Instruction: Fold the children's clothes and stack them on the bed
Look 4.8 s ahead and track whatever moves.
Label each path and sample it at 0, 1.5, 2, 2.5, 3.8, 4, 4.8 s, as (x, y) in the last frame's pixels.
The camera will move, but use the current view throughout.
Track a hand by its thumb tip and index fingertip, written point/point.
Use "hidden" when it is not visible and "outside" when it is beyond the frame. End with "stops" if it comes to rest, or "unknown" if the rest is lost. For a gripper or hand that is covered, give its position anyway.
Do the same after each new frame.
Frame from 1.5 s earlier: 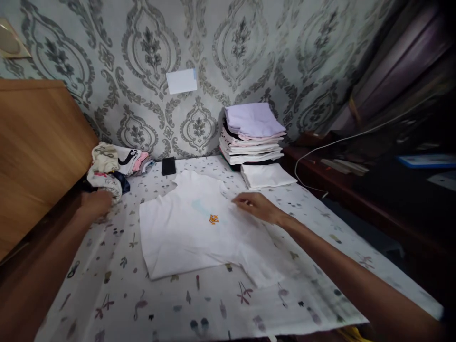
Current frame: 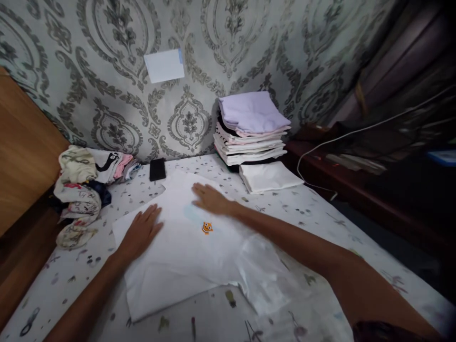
white T-shirt with small orange motif: (194, 242) (185, 257) (194, 248) (191, 246) (194, 259) stops
left hand: (159, 222)/(161, 209) outside/(230, 298) (129, 228)/(128, 214) (121, 223)/(122, 223) (130, 239)/(129, 242) (127, 238)/(126, 239) outside/(167, 339)
right hand: (192, 201)/(190, 190) (209, 250)/(202, 232) (184, 178)/(183, 177) (182, 165)/(184, 165) (210, 180)/(209, 179) (211, 178)/(210, 177) (263, 242)/(266, 233)

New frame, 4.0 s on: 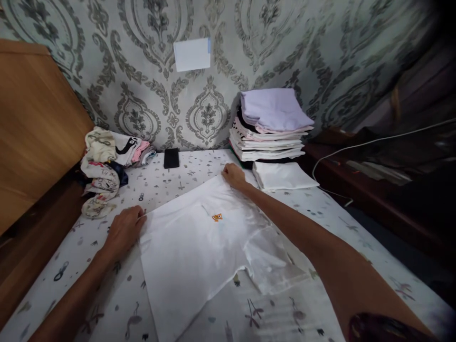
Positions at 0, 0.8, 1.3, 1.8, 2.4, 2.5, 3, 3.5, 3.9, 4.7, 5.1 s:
white T-shirt with small orange motif: (203, 243) (205, 240) (207, 229) (193, 220) (198, 221) (198, 221) (198, 220) (195, 219) (196, 218) stops
left hand: (144, 215)/(143, 217) (177, 325)/(178, 304) (163, 266)/(155, 275) (160, 239)/(152, 233) (162, 254)/(155, 238) (160, 256)/(154, 240) (148, 250)/(143, 240) (147, 241)/(150, 241) (135, 218)/(137, 219) (143, 242)/(148, 241) (137, 223)/(138, 220)
right hand: (225, 171)/(223, 170) (274, 234)/(277, 227) (264, 222)/(278, 231) (254, 201)/(252, 201) (257, 206)/(261, 205) (257, 208)/(259, 205) (259, 209)/(255, 204) (203, 240)/(203, 245) (151, 293)/(148, 284) (149, 294)/(143, 277) (150, 294)/(150, 274)

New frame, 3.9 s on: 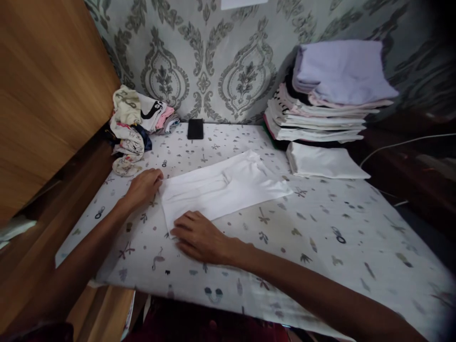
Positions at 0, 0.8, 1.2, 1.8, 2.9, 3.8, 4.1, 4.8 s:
white T-shirt with small orange motif: (219, 190) (220, 188) (220, 187) (219, 188) (241, 183) (237, 183) (238, 185) (235, 195)
left hand: (160, 182)/(162, 182) (170, 202)/(172, 202) (163, 185)/(163, 183) (164, 184)/(158, 182) (213, 175)/(216, 175) (193, 182)/(205, 180) (194, 177)/(194, 180) (231, 159)/(224, 161)
right hand: (175, 243)/(172, 236) (174, 244)/(169, 231) (174, 244)/(174, 229) (181, 231)/(176, 234) (245, 202)/(239, 194) (218, 215)/(214, 217) (223, 219)/(218, 220) (276, 198)/(279, 203)

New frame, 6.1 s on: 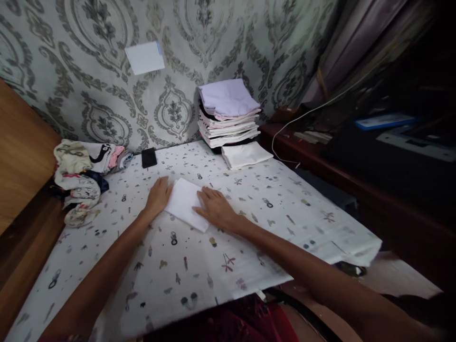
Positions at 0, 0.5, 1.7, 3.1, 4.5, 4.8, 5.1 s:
white T-shirt with small orange motif: (187, 202) (188, 206) (264, 138) (251, 150) stops
left hand: (171, 185)/(170, 178) (174, 216)/(176, 216) (219, 201)/(225, 200) (198, 198)/(202, 198) (100, 154)/(96, 154) (93, 145)/(88, 144) (99, 152)/(94, 152)
right hand: (194, 206)/(198, 193) (191, 199)/(192, 198) (263, 141)/(264, 139) (237, 152)/(236, 147) (183, 208)/(174, 200) stops

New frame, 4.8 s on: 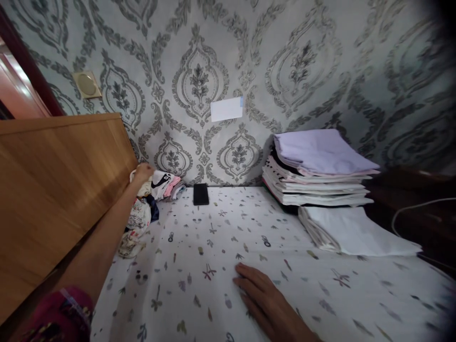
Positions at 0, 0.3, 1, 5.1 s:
white T-shirt with black lettering: (158, 181) (159, 180) hidden (230, 319)
right hand: (246, 298)/(234, 280) (247, 298)/(235, 280) (247, 297)/(239, 261) unknown

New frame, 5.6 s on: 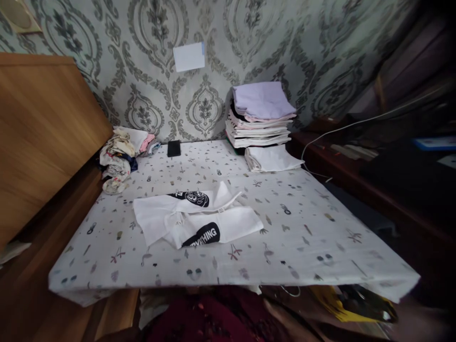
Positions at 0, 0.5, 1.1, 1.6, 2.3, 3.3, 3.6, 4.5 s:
white T-shirt with black lettering: (195, 218) (195, 218) (200, 217) (196, 192) (199, 183) (201, 199) stops

